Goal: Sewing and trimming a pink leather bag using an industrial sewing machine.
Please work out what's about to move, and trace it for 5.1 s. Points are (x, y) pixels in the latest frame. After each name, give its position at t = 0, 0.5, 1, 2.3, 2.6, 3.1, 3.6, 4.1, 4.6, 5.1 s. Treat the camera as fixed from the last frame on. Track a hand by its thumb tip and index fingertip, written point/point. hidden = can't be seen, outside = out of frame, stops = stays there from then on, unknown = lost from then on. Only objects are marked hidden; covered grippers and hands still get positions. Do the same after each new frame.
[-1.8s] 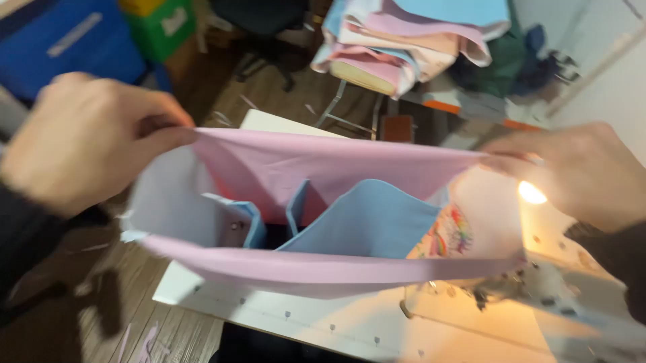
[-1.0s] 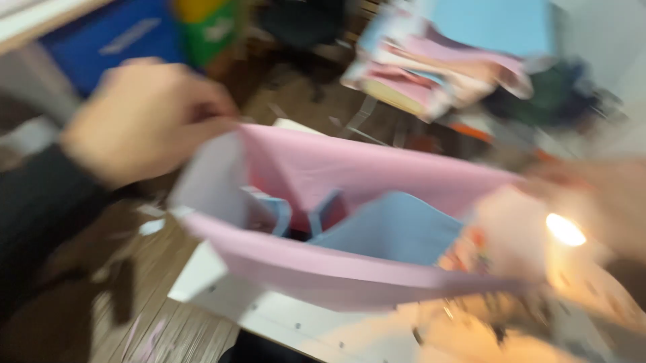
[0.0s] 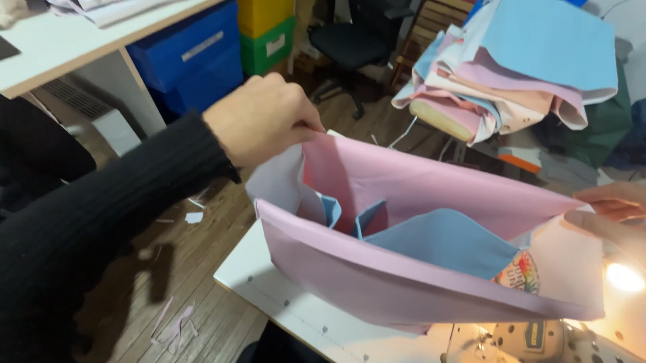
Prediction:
pink leather bag with white side panels: (419, 242) (375, 222) (368, 224) (387, 210) (456, 200) (457, 174) (396, 181) (386, 190) (376, 205) (422, 274)
left hand: (309, 130)/(316, 125) (286, 123)/(286, 116) (276, 124)/(279, 118) (501, 122)/(505, 112) (556, 44)/(552, 37) (401, 192)/(421, 184) (352, 265)/(360, 256) (366, 293)/(372, 285) (377, 322)/(379, 308) outside
right hand: (571, 202)/(581, 184) (605, 220)/(608, 198) (604, 202)/(626, 190) outside (643, 225)/outside (513, 269)/(520, 267) (455, 303)/(459, 290) (432, 328)/(419, 326) (439, 316)/(416, 311) (532, 289)/(539, 299)

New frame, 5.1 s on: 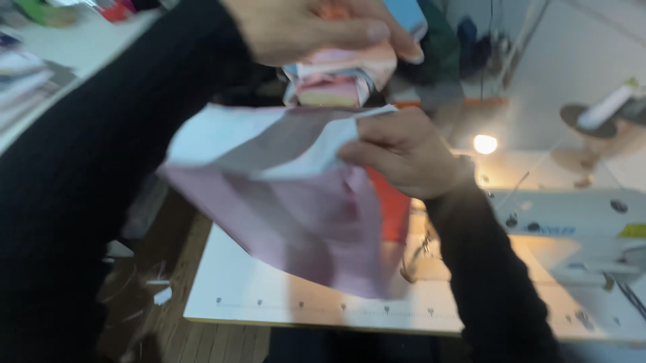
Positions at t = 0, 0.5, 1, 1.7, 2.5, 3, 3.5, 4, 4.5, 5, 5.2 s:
pink leather bag with white side panels: (293, 192) outside (301, 316) (309, 296) (340, 265) (320, 275) (205, 233) (306, 237) (327, 247) (329, 248) (329, 254)
left hand: (386, 47)/(396, 59) (483, 165)/(445, 242) (344, 231)/(302, 218) (408, 234)/(334, 221) (377, 218)/(344, 221) (357, 230)/(328, 227) unknown
right hand: (353, 153)/(364, 157) (459, 349)/(453, 335) (427, 315)/(425, 314) (421, 304)/(414, 292) (420, 300)/(413, 302) (412, 307)/(407, 304) (235, 278)/(225, 280) (413, 269)/(413, 278) (414, 290)/(415, 264) (414, 297)/(418, 272) (415, 301)/(419, 275)

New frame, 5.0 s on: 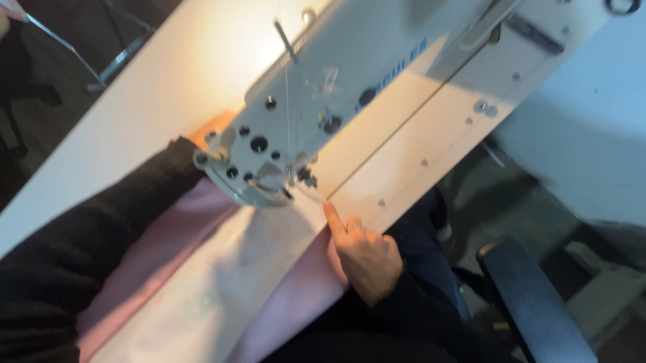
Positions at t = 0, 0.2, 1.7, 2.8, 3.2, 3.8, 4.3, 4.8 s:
pink leather bag with white side panels: (212, 280) (220, 284) (137, 297) (165, 280) (163, 280) (177, 293) (147, 274) (134, 251)
left hand: (260, 146)/(257, 133) (260, 144)/(257, 128) (333, 299)/(317, 259) (336, 259)/(313, 234) (334, 254)/(312, 227) (335, 245)/(312, 220) (319, 234)/(294, 204) (304, 206)/(280, 179)
right hand: (344, 234)/(333, 200) (348, 235)/(337, 201) (324, 242)/(328, 237) (337, 246)/(322, 226) (341, 238)/(325, 214) (342, 234)/(324, 209) (328, 223)/(306, 201) (314, 204)/(293, 183)

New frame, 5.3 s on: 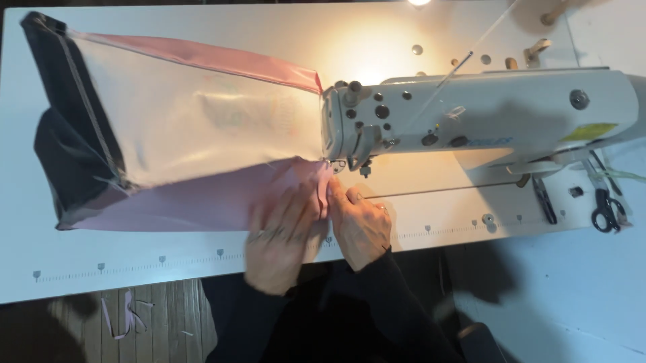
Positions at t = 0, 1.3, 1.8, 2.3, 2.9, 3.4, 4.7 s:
pink leather bag with white side panels: (182, 131) (195, 109) (184, 160) (183, 163) (190, 148) (169, 235) (160, 186)
left hand: (309, 228)/(308, 200) (317, 175)/(316, 159) (311, 207)/(306, 165) (308, 244)/(311, 211) (277, 196)/(308, 166) (288, 214)/(304, 188) (315, 258)/(318, 254)
right hand: (340, 191)/(340, 169) (334, 193)/(334, 177) (326, 231)/(319, 233) (314, 246)/(308, 221) (294, 244)/(288, 237) (297, 304)/(287, 306) (294, 237)/(288, 218)

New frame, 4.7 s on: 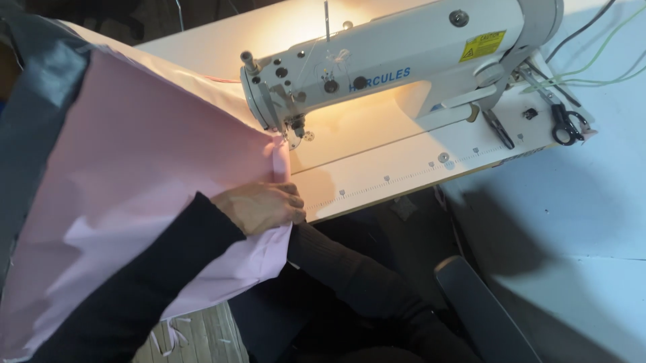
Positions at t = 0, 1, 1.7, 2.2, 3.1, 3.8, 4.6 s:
pink leather bag with white side panels: (136, 192) (157, 229) (168, 249) (168, 239) (177, 235) (178, 218) (176, 188)
left hand: (286, 227)/(289, 223) (289, 229)/(290, 224) (295, 230)/(305, 221) (273, 177)/(276, 152) (271, 167)/(271, 144) (260, 146)/(261, 125) (246, 198)/(257, 161)
right hand: (272, 218)/(263, 204) (284, 258)/(278, 247) (320, 234)/(309, 235) (302, 262)/(306, 277) (320, 273)/(318, 281) (312, 248)/(310, 257) (302, 218)/(300, 228)

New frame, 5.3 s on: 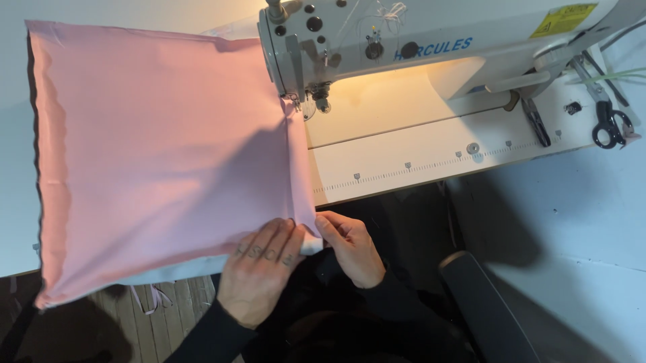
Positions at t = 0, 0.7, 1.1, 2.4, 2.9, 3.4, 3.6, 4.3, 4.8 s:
pink leather bag with white side panels: (167, 156) (166, 146) (148, 164) (170, 183) (169, 185) (166, 185) (167, 184) (169, 162) (169, 147)
left hand: (296, 258)/(297, 227) (268, 229)/(270, 220) (262, 254)/(277, 232) (285, 149)/(284, 127) (283, 151)/(277, 112) (281, 150)/(277, 113) (280, 149)/(277, 111) (286, 123)/(280, 82) (284, 104)/(278, 67)
right hand: (320, 220)/(309, 218) (290, 245)/(283, 231) (248, 273)/(243, 284) (309, 251)/(310, 255) (312, 257)/(311, 255) (313, 255)/(314, 249) (311, 255)/(313, 249) (310, 227)/(311, 220) (308, 205)/(308, 199)

